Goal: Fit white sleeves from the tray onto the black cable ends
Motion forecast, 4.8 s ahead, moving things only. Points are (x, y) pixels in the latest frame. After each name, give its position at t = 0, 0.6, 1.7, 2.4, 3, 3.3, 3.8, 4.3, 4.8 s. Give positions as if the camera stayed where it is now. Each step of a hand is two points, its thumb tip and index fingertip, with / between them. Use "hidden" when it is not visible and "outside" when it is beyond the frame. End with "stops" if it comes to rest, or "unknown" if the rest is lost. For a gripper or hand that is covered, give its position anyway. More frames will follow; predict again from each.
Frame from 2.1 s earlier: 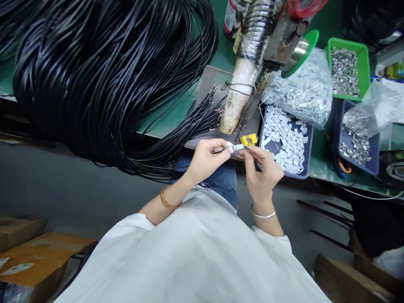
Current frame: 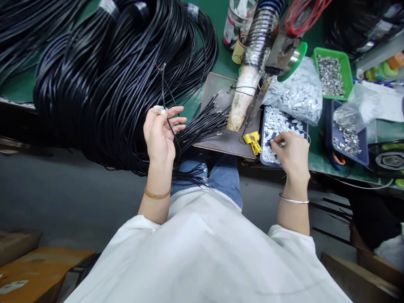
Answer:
black cable: (168, 120) (184, 101) (233, 155) (230, 154) (226, 152) (225, 150) (228, 150) (227, 150) (227, 144)
white sleeve: hidden hidden (244, 150) (242, 148) (260, 140) (242, 147) (243, 147) (242, 148) (242, 142)
left hand: (171, 111)/(169, 115) (188, 77)/(198, 73) (248, 156)/(241, 159) (245, 154)/(237, 158) (244, 151)/(240, 154) (245, 149)/(236, 151) (248, 151)/(238, 157) (244, 151)/(239, 153) (245, 145)/(240, 146)
right hand: (274, 142)/(274, 145) (276, 149)/(274, 151) (247, 153)/(245, 153) (246, 153)/(245, 151) (263, 148)/(261, 148) (250, 158)/(248, 155) (253, 151)/(254, 153) (247, 157)/(245, 153) (245, 152)/(244, 153)

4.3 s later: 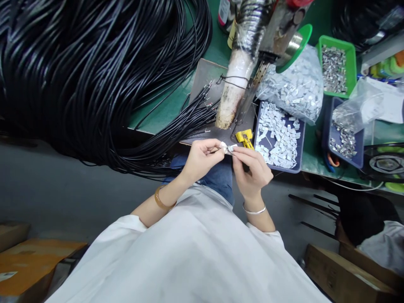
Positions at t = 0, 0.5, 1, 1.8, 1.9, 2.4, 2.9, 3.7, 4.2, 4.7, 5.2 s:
black cable: (214, 150) (215, 143) (216, 140) (216, 141) (216, 141) (216, 142) (217, 144) (216, 141) (215, 142) (217, 143) (220, 160)
white sleeve: (230, 149) (232, 141) (234, 137) (234, 138) (234, 137) (235, 138) (236, 142) (235, 137) (235, 138) (236, 138) (237, 158)
left hand: (233, 152)/(228, 153) (234, 145)/(229, 146) (229, 140)/(230, 142) (232, 142)/(229, 144) (231, 141)/(229, 144) (228, 142)/(229, 144) (230, 145)/(228, 149) (231, 142)/(229, 145) (230, 141)/(227, 147) (228, 143)/(230, 146) (230, 162)/(231, 167)
right hand: (236, 158)/(233, 155) (234, 153)/(233, 154) (235, 145)/(233, 148) (234, 147)/(233, 149) (234, 146)/(233, 147) (234, 144)/(234, 146) (266, 152)/(268, 145) (238, 148)/(238, 153) (237, 148)/(238, 152) (237, 146)/(236, 146) (257, 152)/(258, 148)

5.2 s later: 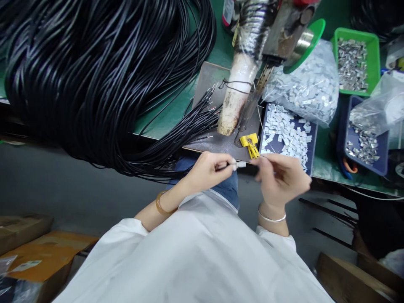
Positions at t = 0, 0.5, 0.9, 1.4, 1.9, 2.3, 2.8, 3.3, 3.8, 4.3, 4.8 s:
black cable: hidden hidden (161, 96) (237, 214) (215, 156) (224, 163) (221, 165) (223, 167) (225, 166) (224, 170) (218, 158)
left hand: (233, 168)/(234, 173) (189, 130)/(186, 123) (157, 94)/(162, 97) (238, 223)/(241, 211) (227, 160)/(230, 153) (240, 164)/(234, 171) (238, 166)/(236, 165) (236, 167)/(238, 167) (241, 168)/(234, 168) (241, 177)/(233, 180) (234, 159)/(232, 160)
right hand: (262, 160)/(263, 156) (271, 166)/(272, 168) (285, 142)/(284, 144) (277, 144)/(283, 146) (288, 149)/(288, 153) (248, 165)/(245, 165) (242, 168)/(239, 168) (242, 164)/(240, 165) (243, 165)/(240, 162) (238, 169)/(237, 169) (251, 166)/(246, 165)

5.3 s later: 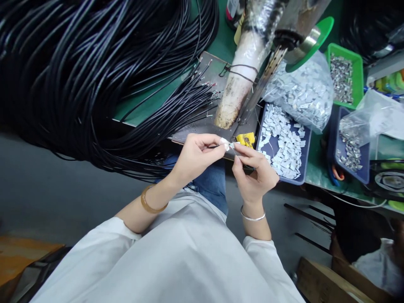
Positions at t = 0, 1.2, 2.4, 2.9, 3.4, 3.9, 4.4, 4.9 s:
black cable: (213, 146) (212, 143) (213, 152) (214, 144) (220, 167) hidden hidden hidden
white sleeve: (232, 146) (233, 143) (236, 149) (237, 140) (239, 169) hidden hidden hidden
black cable: hidden hidden hidden hidden hidden (200, 138) (207, 193) (214, 153)
left hand: (232, 148)/(230, 149) (227, 144)/(228, 148) (230, 153)/(230, 157) (230, 143)/(232, 145) (231, 168)/(233, 172) (206, 135)/(207, 136) (216, 199)/(208, 205) (233, 158)/(226, 156)
right hand: (234, 159)/(235, 161) (233, 153)/(235, 156) (263, 165)/(271, 158) (236, 150)/(236, 149) (277, 167)/(279, 163) (278, 150)/(278, 154) (268, 148)/(268, 151) (274, 155)/(278, 158)

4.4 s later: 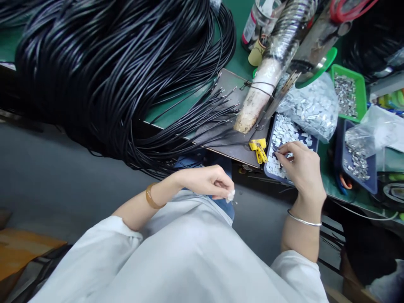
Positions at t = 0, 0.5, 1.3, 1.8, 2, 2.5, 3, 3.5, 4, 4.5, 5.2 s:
black cable: (224, 190) (233, 154) (232, 158) (228, 153) (230, 153) (230, 147) (233, 142) (233, 144) (231, 144) (232, 146) (228, 168)
white sleeve: hidden hidden (248, 155) (259, 151) (249, 154) (248, 148) (253, 141) (252, 143) (251, 144) (250, 147) (253, 170)
left hand: (233, 196)/(224, 201) (251, 159)/(242, 158) (247, 163)/(245, 165) (248, 158)/(241, 159) (246, 157)/(240, 160) (246, 149)/(242, 155) (246, 143)/(245, 149) (244, 146)/(247, 149) (245, 146)/(243, 151) (244, 148)/(246, 152) (202, 157)/(204, 142)
right hand: (278, 153)/(279, 156) (286, 158)/(290, 161) (250, 162)/(247, 160) (258, 162)/(257, 157) (256, 165)/(255, 163) (246, 161)/(248, 163) (251, 153)/(252, 153) (251, 151)/(251, 150) (251, 152)/(252, 152) (249, 153)/(251, 153) (254, 173)/(259, 176)

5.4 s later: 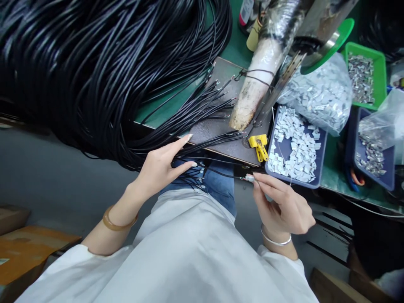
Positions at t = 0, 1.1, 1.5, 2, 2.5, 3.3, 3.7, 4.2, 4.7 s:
black cable: hidden hidden hidden hidden (235, 154) (229, 163) (229, 167) (225, 152) (225, 149)
white sleeve: hidden hidden hidden hidden (261, 157) (247, 156) (242, 156) (252, 155) (249, 149)
left hand: (193, 162)/(193, 136) (185, 123)/(188, 111) (207, 122)/(212, 113) (216, 147)/(217, 140) (248, 161)/(243, 156) (250, 170)/(244, 168) (246, 173)/(239, 177) (248, 158)/(241, 159) (243, 152)/(242, 154)
right hand: (253, 181)/(255, 186) (293, 169)/(295, 164) (279, 136)/(282, 139) (284, 147)/(288, 150) (263, 165)/(262, 165) (250, 163)/(246, 161) (243, 164)/(242, 164) (262, 164)/(259, 161) (255, 162)/(256, 161)

